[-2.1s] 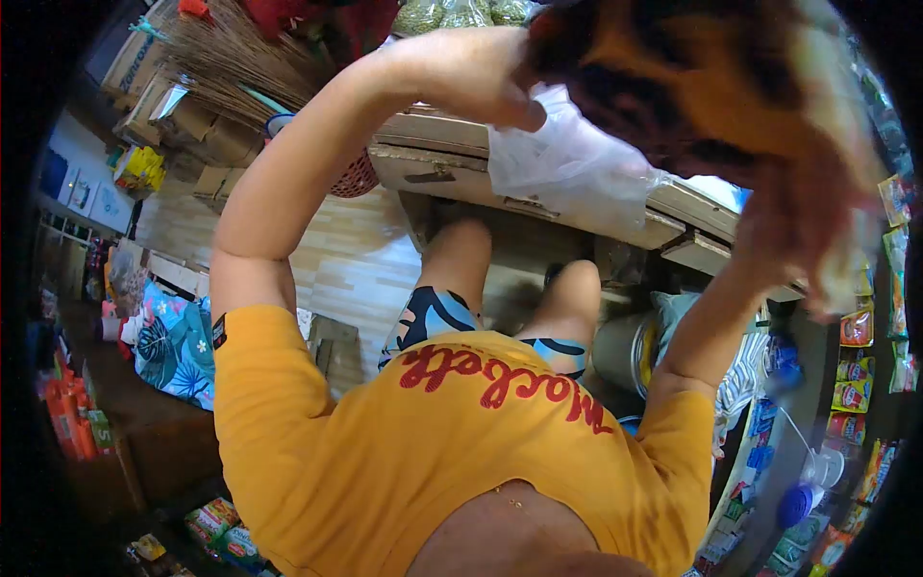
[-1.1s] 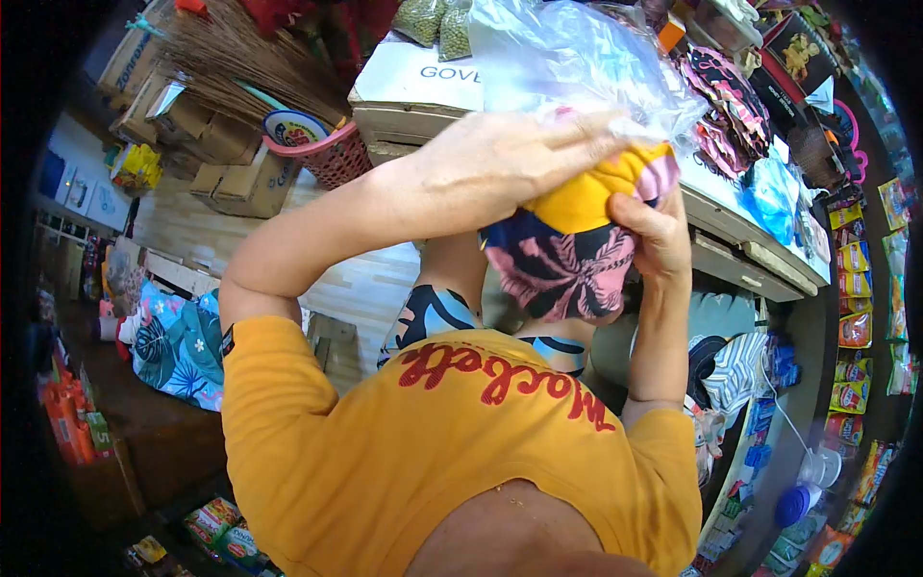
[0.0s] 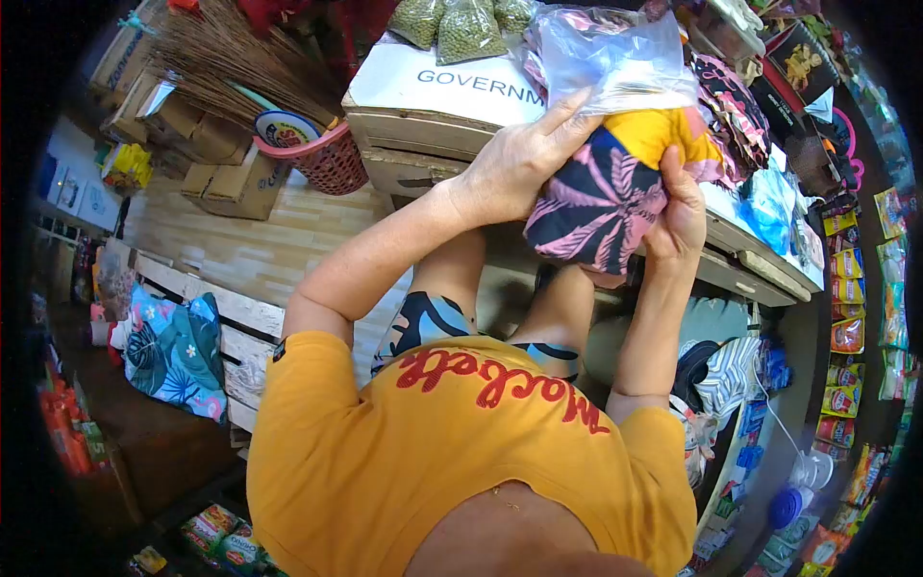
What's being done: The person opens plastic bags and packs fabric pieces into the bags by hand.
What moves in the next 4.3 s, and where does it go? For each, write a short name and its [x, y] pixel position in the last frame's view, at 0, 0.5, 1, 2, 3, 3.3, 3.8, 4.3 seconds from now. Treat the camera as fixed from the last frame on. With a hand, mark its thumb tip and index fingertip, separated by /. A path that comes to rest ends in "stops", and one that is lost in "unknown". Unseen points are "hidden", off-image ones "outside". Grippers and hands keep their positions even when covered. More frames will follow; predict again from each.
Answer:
pink, navy and yellow patterned fabric bundle: [617, 188] [672, 133] [616, 117] [586, 201] [626, 86] [616, 72] [629, 59] [648, 68]
clear plastic bag: [613, 65] [657, 79] [618, 92] [596, 193] [629, 111] [627, 90] [636, 70] [667, 87]
left hand: [571, 169]/[607, 102] [599, 201]/[651, 145] [648, 222]/[694, 189] [551, 175]/[542, 119] [603, 179]/[606, 137] [598, 102]/[605, 115] [613, 67]/[592, 24] [616, 113]/[624, 112]
right hand: [668, 149]/[661, 115] [671, 136]/[692, 121] [657, 135]/[656, 102] [600, 203]/[615, 140] [677, 106]/[663, 87] [663, 66]/[653, 58] [650, 52]/[650, 36] [660, 54]/[650, 34]

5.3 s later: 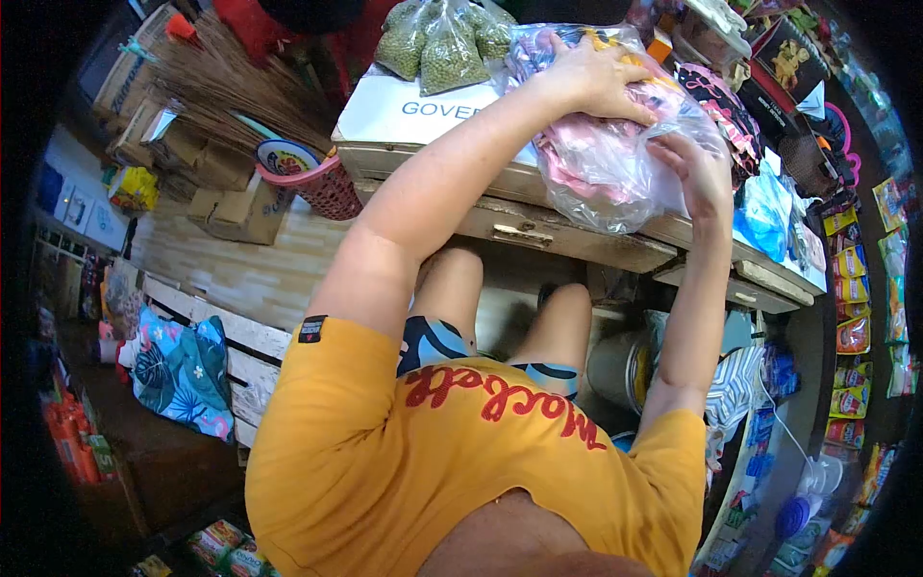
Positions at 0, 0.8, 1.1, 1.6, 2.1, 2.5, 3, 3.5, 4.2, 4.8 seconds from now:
pink, navy and yellow patterned fabric bundle: [613, 89] [589, 82] [600, 83] [604, 90] [609, 90] [607, 92] [599, 87] stops
clear plastic bag: [642, 113] [611, 101] [619, 105] [620, 126] [622, 119] [621, 120] [604, 109] stops
left hand: [649, 124]/[646, 70] [603, 113]/[567, 57] [599, 90]/[576, 43] [655, 122]/[644, 70] [658, 137]/[659, 80] [653, 137]/[661, 83] [746, 239]/[762, 224] [754, 225]/[751, 218] [760, 217]/[761, 213] [773, 214]/[769, 209]
right hand: [670, 129]/[673, 106] [599, 59]/[594, 53] [614, 65]/[617, 59] [674, 193]/[677, 189] [761, 224]/[765, 222] [757, 217]/[763, 221] [764, 216]/[764, 217] [762, 222]/[764, 219] [761, 220]/[764, 219] [771, 215]/[790, 212]

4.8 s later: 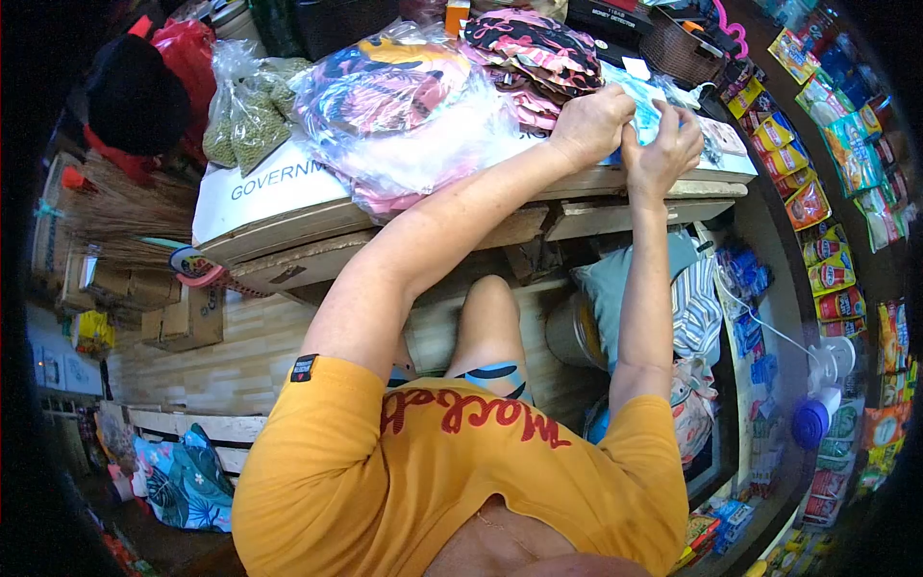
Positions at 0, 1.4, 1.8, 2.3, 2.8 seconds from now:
clear plastic bag: [630, 127] [602, 150] [502, 224] [432, 254] [433, 261]
left hand: [631, 118]/[626, 115] [571, 182]/[569, 163] [508, 191]/[506, 179] [433, 217]/[440, 196] [355, 292]/[353, 282]
right hand: [632, 120]/[653, 106] [650, 101]/[648, 90] [565, 177]/[564, 112] [480, 219]/[471, 210] [529, 206]/[518, 214]

